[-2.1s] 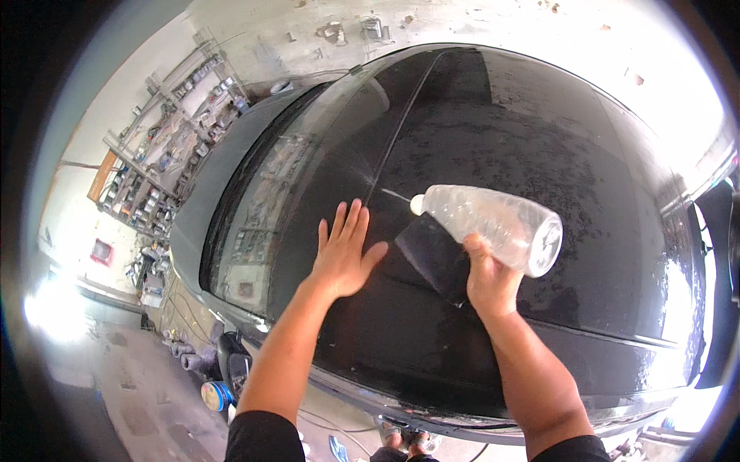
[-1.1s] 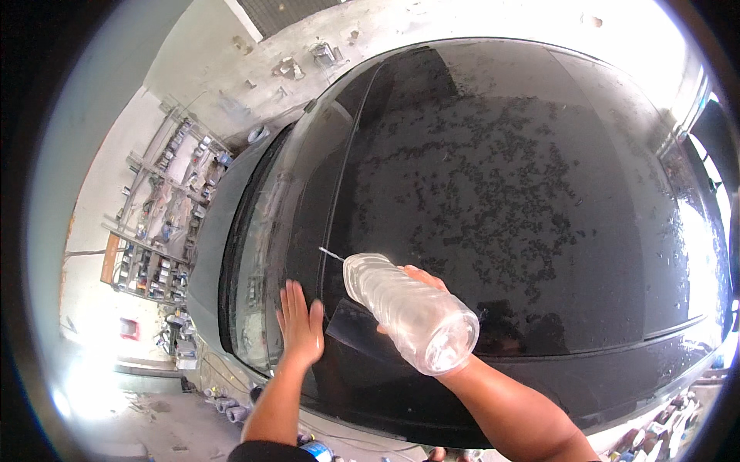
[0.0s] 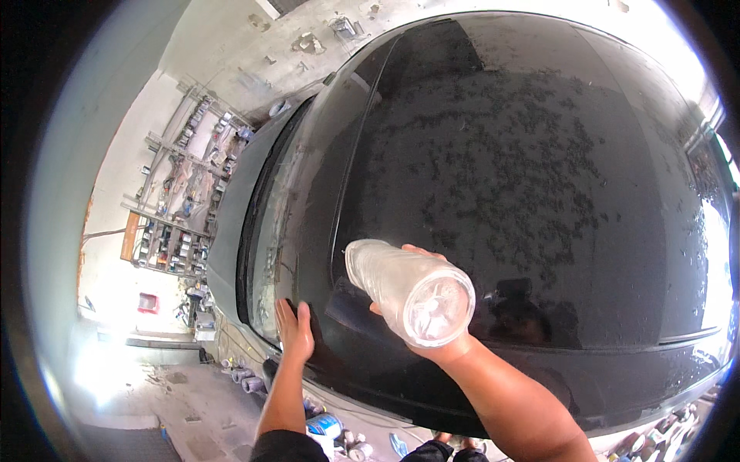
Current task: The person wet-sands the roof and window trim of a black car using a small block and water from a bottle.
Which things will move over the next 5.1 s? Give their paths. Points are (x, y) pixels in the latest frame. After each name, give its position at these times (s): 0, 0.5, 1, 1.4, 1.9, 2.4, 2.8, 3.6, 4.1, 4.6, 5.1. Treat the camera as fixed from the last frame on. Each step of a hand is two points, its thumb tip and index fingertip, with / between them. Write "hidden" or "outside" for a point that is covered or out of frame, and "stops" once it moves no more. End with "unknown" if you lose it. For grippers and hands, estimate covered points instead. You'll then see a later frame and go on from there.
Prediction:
clear plastic water bottle: (410, 293) (397, 303) (410, 297) (425, 242) (416, 241) (423, 255) (501, 362) (607, 453) outside stops
black sandpaper with yellow sanding block: (351, 305) (352, 303) (352, 300) (382, 303) (388, 297) (430, 289) (477, 393) outside outside stops
left hand: (304, 301)/(282, 294) (363, 112)/(351, 105) (301, 230)/(287, 224) (350, 333)/(318, 312) (290, 321)/(278, 308) (399, 380)/(367, 359) (280, 335)/(273, 327) (351, 341)/(321, 319) (560, 371)/(526, 326) (515, 345)/(465, 317) (388, 324)/(347, 303)
right hand: (373, 310)/(402, 253) (387, 306)/(409, 245) (376, 305)/(397, 254) (410, 267)/(412, 250) (400, 264)/(406, 239) (439, 261)/(429, 240) (513, 383)/(509, 363) outside/(604, 446) outside/(630, 458) stops

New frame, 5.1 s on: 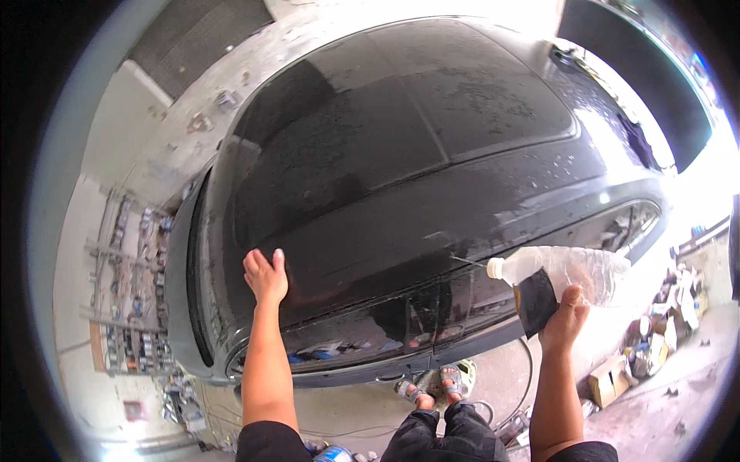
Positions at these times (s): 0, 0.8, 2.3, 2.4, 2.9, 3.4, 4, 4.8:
clear plastic water bottle: (563, 275) (616, 309) (599, 311) (590, 312) (513, 302) (427, 295) (392, 282) (406, 318)
black sandpaper with yellow sanding block: (535, 301) (584, 324) (572, 330) (563, 332) (486, 333) (422, 326) (395, 309) (421, 351)
left hand: (281, 252)/(255, 251) (500, 240)/(488, 200) (518, 243)/(508, 203) (481, 259)/(467, 219) (294, 315)/(264, 294) (271, 306)/(252, 301) (301, 287)/(279, 282) (234, 328)/(228, 322)
right hand: (575, 289)/(566, 273) (622, 326)/(616, 307) (611, 328)/(600, 304) (603, 328)/(593, 304) (526, 321)/(518, 296) (438, 314)/(436, 287) (396, 298)/(401, 269) (430, 320)/(407, 316)

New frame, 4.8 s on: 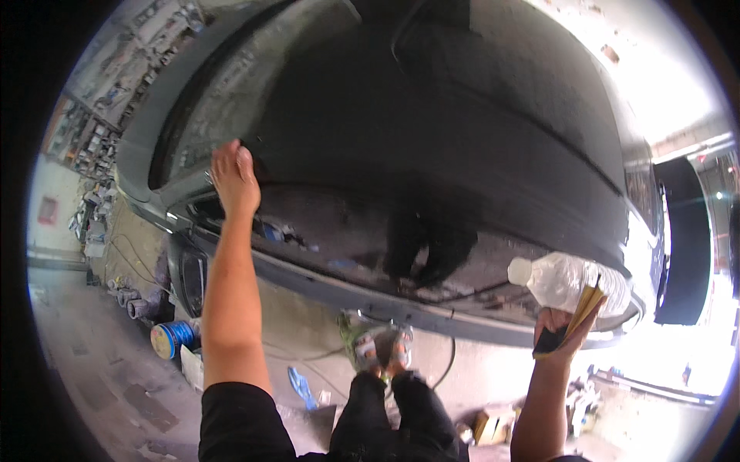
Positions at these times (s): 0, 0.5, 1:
clear plastic water bottle: (571, 285) (517, 328) (483, 355)
black sandpaper with yellow sanding block: (569, 323) (524, 352) (485, 373)
left hand: (245, 153)/(236, 140) (235, 136)/(221, 126) (263, 165)/(249, 137)
right hand: (602, 300)/(581, 285) (538, 329)/(521, 319) (504, 354)/(486, 349)

